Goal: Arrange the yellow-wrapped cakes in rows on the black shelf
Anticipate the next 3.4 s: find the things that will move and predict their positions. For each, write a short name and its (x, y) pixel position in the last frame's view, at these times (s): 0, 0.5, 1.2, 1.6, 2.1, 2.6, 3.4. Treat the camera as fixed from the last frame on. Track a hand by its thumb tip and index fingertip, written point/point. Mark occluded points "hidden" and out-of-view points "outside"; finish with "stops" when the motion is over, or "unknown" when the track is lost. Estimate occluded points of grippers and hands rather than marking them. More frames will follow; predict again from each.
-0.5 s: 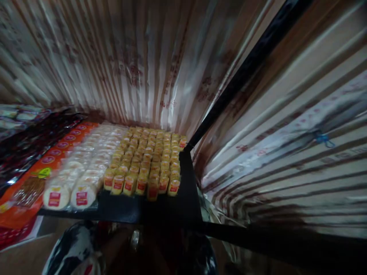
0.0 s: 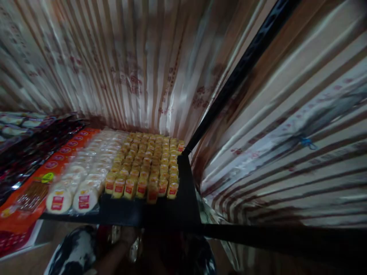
yellow-wrapped cake: hidden (135, 237) (155, 237) (178, 185) (189, 155) (187, 152) hidden
left hand: (140, 230)/(144, 224) (133, 246)/(139, 233) (154, 236)/(157, 215) (176, 185)/(178, 174) (187, 154)/(190, 150) (185, 151)/(186, 149) (185, 150)/(185, 151)

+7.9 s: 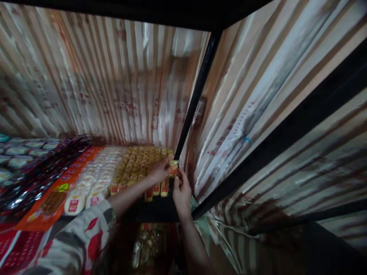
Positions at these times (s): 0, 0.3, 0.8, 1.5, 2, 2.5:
yellow-wrapped cake: (173, 168) (176, 160) (175, 160) (172, 162) stops
left hand: (170, 168)/(173, 161) (173, 161)/(176, 156) (172, 160)/(174, 159) (170, 159)/(172, 157) (170, 158)/(171, 156) (173, 171)/(177, 170)
right hand: (177, 177)/(179, 168) (178, 167)/(178, 162) (176, 166)/(176, 163) (173, 166)/(172, 162) (172, 165)/(172, 161) unknown

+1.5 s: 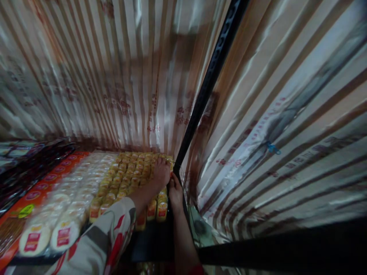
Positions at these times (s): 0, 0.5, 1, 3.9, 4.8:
yellow-wrapped cake: hidden hidden hidden outside (172, 199)
left hand: (168, 169)/(171, 167) (169, 169)/(169, 166) (172, 190)/(177, 187) outside (162, 209)/(165, 196)

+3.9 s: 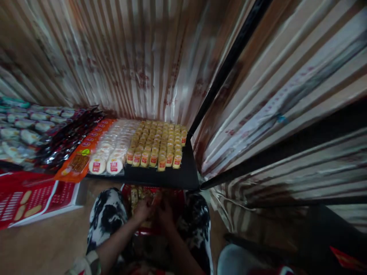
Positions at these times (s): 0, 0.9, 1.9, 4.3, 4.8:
yellow-wrapped cake: (156, 200) (188, 153) (185, 144) stops
left hand: (152, 205)/(153, 205) (183, 154)/(184, 148) (184, 143)/(189, 143) (144, 226)/(151, 226) (151, 226)/(154, 223)
right hand: (156, 203)/(158, 197) (191, 158)/(193, 148) (187, 146)/(188, 140) unknown

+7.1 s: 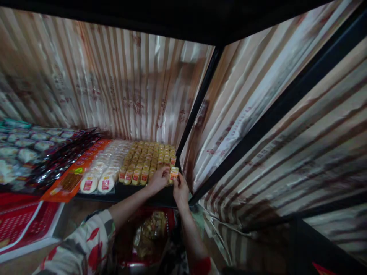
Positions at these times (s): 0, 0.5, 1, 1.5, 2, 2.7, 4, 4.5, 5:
yellow-wrapped cake: (174, 175) (177, 163) (173, 167) hidden hidden hidden (172, 164) stops
left hand: (167, 175)/(171, 170) (174, 161)/(177, 159) (171, 164)/(175, 163) (173, 165)/(174, 165) stops
right hand: (175, 178)/(176, 172) (179, 164)/(181, 160) (176, 167)/(177, 163) (173, 165)/(173, 160) unknown

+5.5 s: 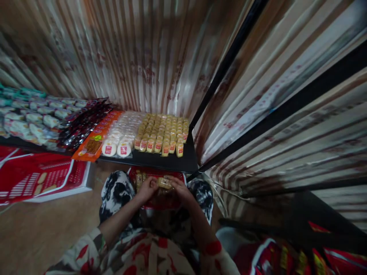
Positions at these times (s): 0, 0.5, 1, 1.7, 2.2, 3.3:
yellow-wrapped cake: (164, 183) (166, 182) (167, 182) (168, 181) (177, 172) (188, 141)
left hand: (157, 186)/(158, 183) (157, 185)/(157, 182) (158, 178)/(157, 181) (161, 175)/(158, 185) (171, 173)/(170, 180) (184, 154)/(187, 154)
right hand: (170, 181)/(168, 179) (174, 176)/(168, 177) (167, 187)/(166, 180) (170, 181)/(169, 180) (178, 172)/(179, 169) (190, 140)/(190, 137)

